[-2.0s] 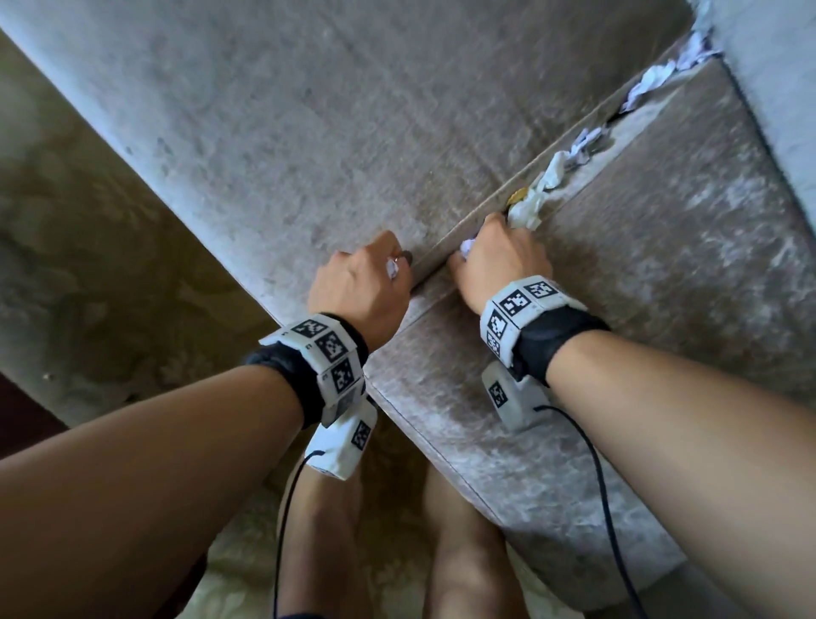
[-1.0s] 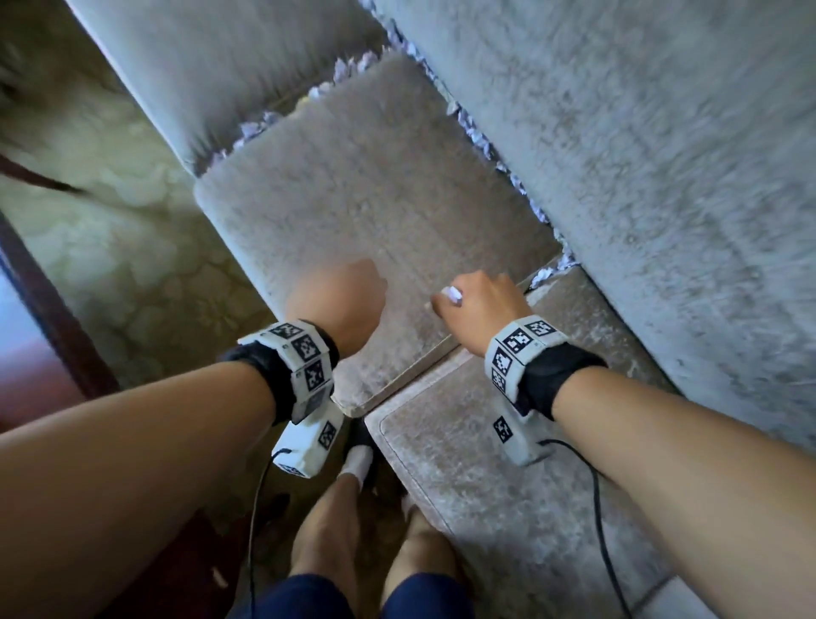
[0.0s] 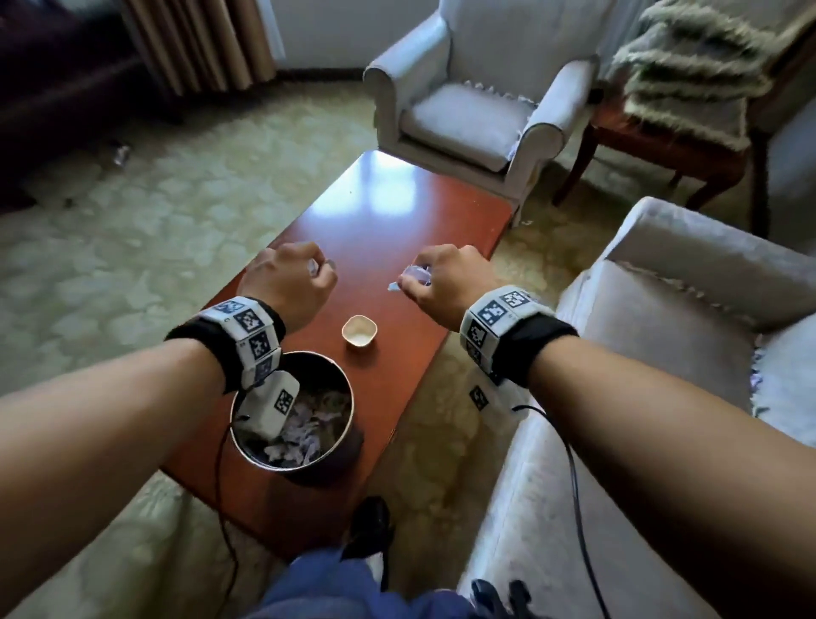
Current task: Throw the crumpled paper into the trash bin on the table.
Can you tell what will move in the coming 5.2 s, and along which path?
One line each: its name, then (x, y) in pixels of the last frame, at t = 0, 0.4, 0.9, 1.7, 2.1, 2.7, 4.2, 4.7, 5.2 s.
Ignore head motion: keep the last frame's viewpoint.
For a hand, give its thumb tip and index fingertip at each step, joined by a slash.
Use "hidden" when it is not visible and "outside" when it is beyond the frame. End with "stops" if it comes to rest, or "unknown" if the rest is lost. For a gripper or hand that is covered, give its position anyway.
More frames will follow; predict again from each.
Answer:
small crumpled lavender paper: (312, 267) (203, 312) hidden hidden (263, 350) hidden hidden hidden hidden
small crumpled lavender paper: (416, 274) (280, 331) (282, 364) hidden hidden hidden hidden hidden hidden
left hand: (331, 267)/(325, 275) (221, 307)/(219, 317) (198, 377)/(197, 387) (245, 333)/(242, 345) (286, 345)/(285, 353) (290, 339)/(286, 348) (378, 303)/(376, 310) (363, 316)/(355, 321) (396, 273)/(393, 278)
right hand: (398, 279)/(416, 286) (269, 338)/(276, 337) (275, 389)/(281, 372) (285, 354)/(289, 335) (311, 325)/(320, 301) (330, 325)/(330, 309) (416, 294)/(417, 294) (410, 289)/(412, 290) (448, 256)/(450, 257)

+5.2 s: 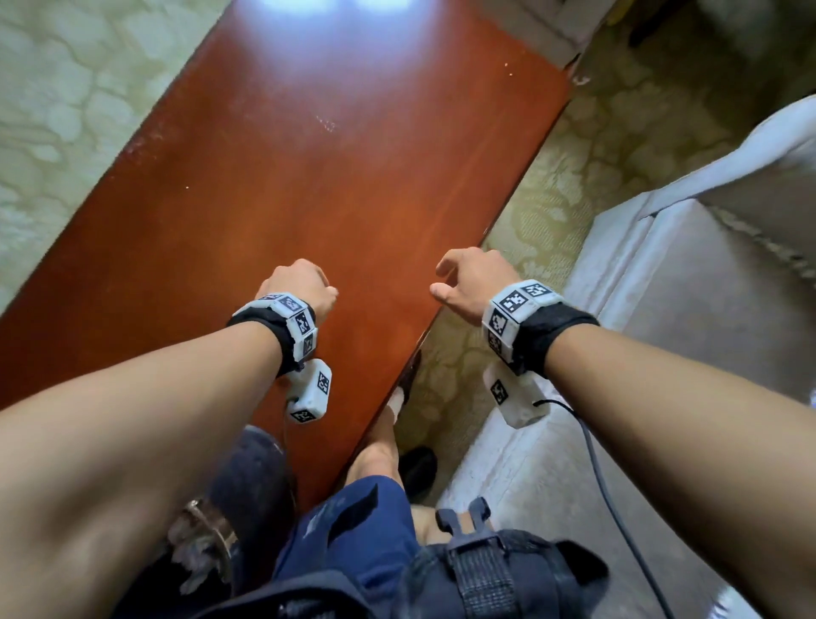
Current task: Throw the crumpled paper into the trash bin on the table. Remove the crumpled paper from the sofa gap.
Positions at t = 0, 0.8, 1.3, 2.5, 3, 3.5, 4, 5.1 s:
left hand: (333, 289)/(329, 292) outside outside outside outside outside outside outside
right hand: (431, 285)/(436, 275) outside outside outside outside outside outside outside

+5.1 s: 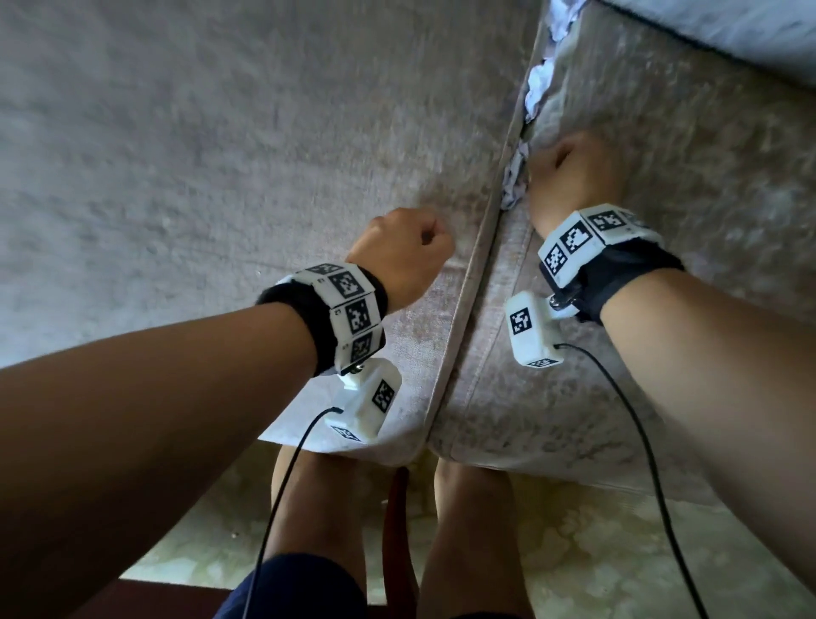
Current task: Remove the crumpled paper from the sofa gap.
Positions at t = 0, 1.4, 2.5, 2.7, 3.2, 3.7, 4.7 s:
crumpled lavender paper scrap: (514, 176) (514, 176) (519, 156) (520, 152) (564, 202) (598, 207) hidden
crumpled lavender paper strip: (538, 87) (538, 87) (538, 87) (538, 87) (538, 87) (540, 72) (459, 132)
left hand: (444, 228)/(450, 251) (536, 184)/(517, 193) (438, 191)/(440, 223) (439, 192)/(440, 226) (491, 153)/(479, 190) (578, 70)/(544, 50) (477, 125)/(466, 150)
right hand: (553, 147)/(537, 172) (628, 120)/(617, 156) (520, 155)/(524, 154) (525, 160)/(526, 170) (576, 142)/(573, 186) (632, 155)/(627, 123) (562, 33)/(554, 18)

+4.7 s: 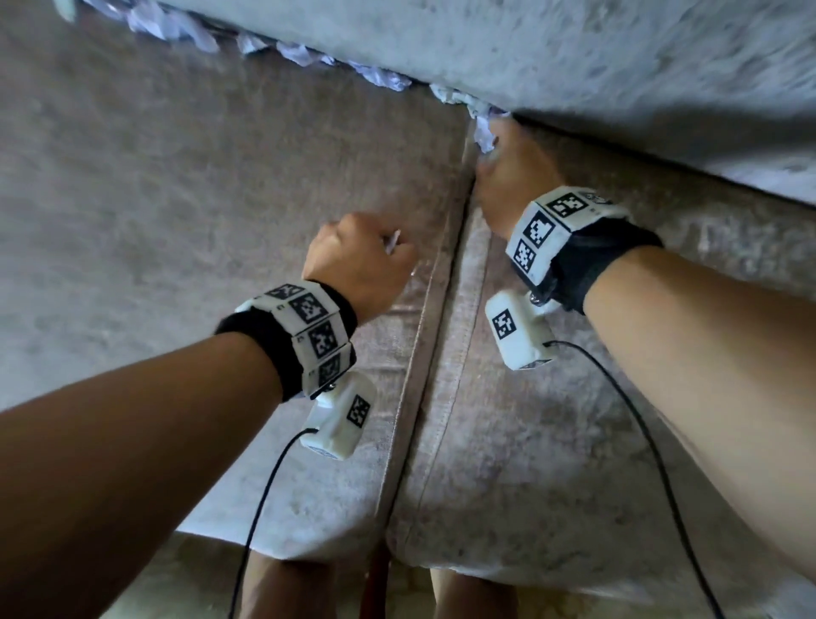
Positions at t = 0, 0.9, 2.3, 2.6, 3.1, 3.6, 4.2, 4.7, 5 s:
crumpled lavender paper scrap: hidden hidden (602, 266) (568, 251) hidden hidden hidden hidden hidden
crumpled lavender paper strip: (393, 241) (373, 246) hidden (467, 170) (401, 217) (385, 227) (381, 230) (349, 209) (344, 208)
crumpled lavender paper: (485, 131) (487, 131) (583, 194) (555, 180) (474, 185) (458, 163) (456, 146) (427, 106) (433, 102)
left hand: (401, 242)/(396, 260) (383, 244)/(383, 268) (505, 123)/(476, 148) (484, 138)/(441, 193) (384, 198)/(379, 201) (354, 201)/(372, 222) (352, 204)/(370, 224) (357, 209)/(367, 225) (353, 211)/(368, 224)
right hand: (483, 155)/(479, 137) (498, 137)/(495, 141) (587, 187)/(600, 243) (555, 189)/(570, 229) (478, 162)/(496, 179) (472, 128)/(481, 108) (470, 116)/(463, 108) (440, 96)/(439, 105) (438, 86)/(435, 113)

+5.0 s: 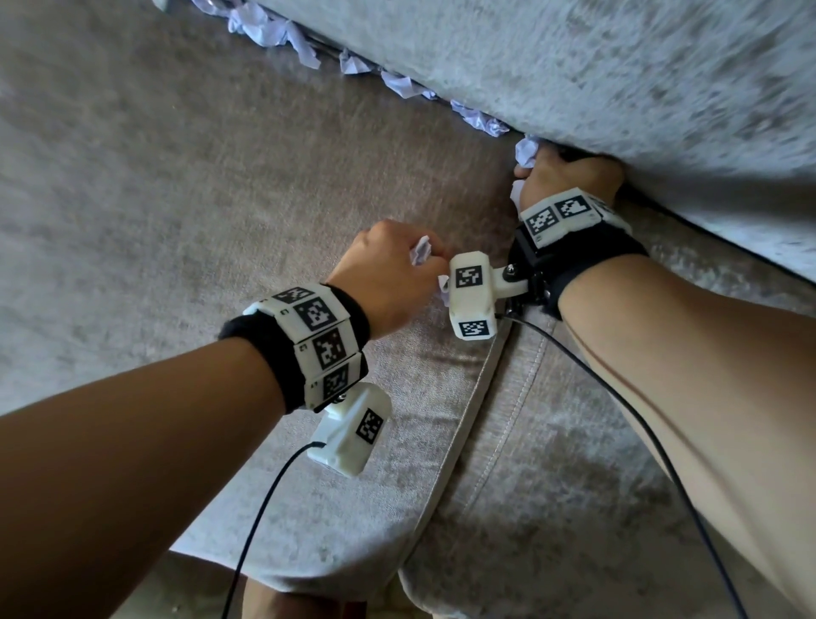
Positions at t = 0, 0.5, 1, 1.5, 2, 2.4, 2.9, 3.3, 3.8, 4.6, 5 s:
crumpled lavender paper strip: (423, 253) (439, 286) (441, 288) (440, 291) (443, 258) (460, 220) (480, 186) (486, 181) (489, 231) outside hidden
crumpled lavender paper: (525, 154) (515, 199) (514, 233) (510, 217) (510, 233) (509, 251) hidden hidden hidden hidden hidden
crumpled pale green tissue: (547, 161) (546, 167) (548, 177) (539, 173) (528, 202) (523, 218) (527, 238) (550, 248) (555, 252) hidden hidden
crumpled lavender paper wad: (481, 120) (481, 120) (481, 120) (481, 120) (481, 120) (481, 120) (481, 120) (491, 130) (482, 181) outside hidden
left hand: (439, 261)/(453, 277) (424, 263)/(444, 281) (424, 268)/(444, 286) (426, 269)/(444, 286) (424, 230)/(455, 239) (443, 199)/(469, 211) (500, 123)/(478, 134) (505, 126)/(465, 115) (499, 183)/(465, 206) unknown
right hand: (537, 142)/(525, 165) (533, 192)/(516, 202) (528, 217)/(531, 217) (526, 198)/(534, 169) (532, 221)/(524, 220) (525, 231)/(519, 228) (519, 242)/(523, 236) (535, 254)/(546, 242) (536, 261)/(546, 254) unknown

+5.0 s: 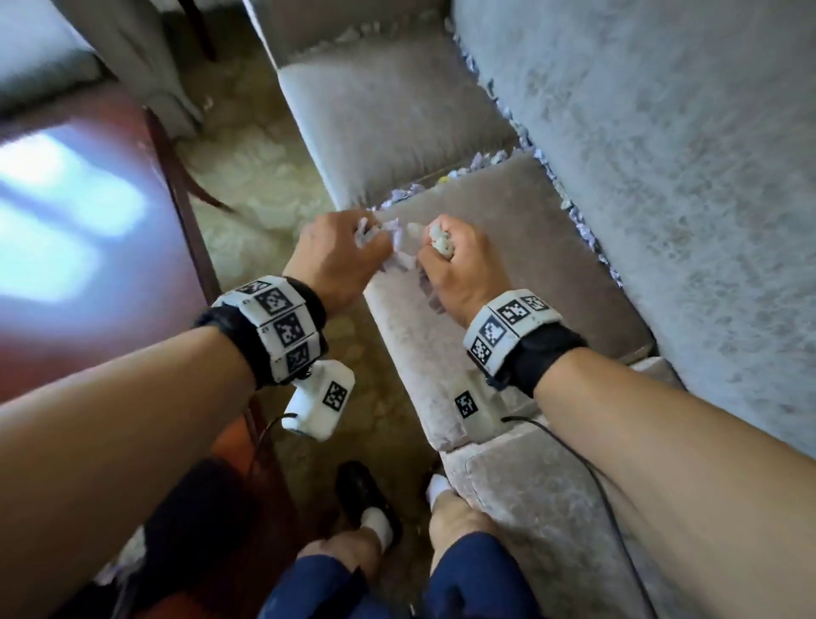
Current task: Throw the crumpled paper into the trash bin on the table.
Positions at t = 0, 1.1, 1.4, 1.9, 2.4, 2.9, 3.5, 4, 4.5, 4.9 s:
crumpled lavender paper strip: (386, 240) outside outside outside outside hidden hidden hidden hidden hidden
crumpled pale green tissue: (440, 240) outside outside outside outside outside outside stops
crumpled lavender paper wad: (369, 231) outside outside hidden hidden hidden hidden hidden hidden hidden
left hand: (390, 229)/(375, 259) outside outside outside outside outside outside outside outside outside
right hand: (422, 243)/(429, 254) outside outside outside outside outside outside outside outside outside

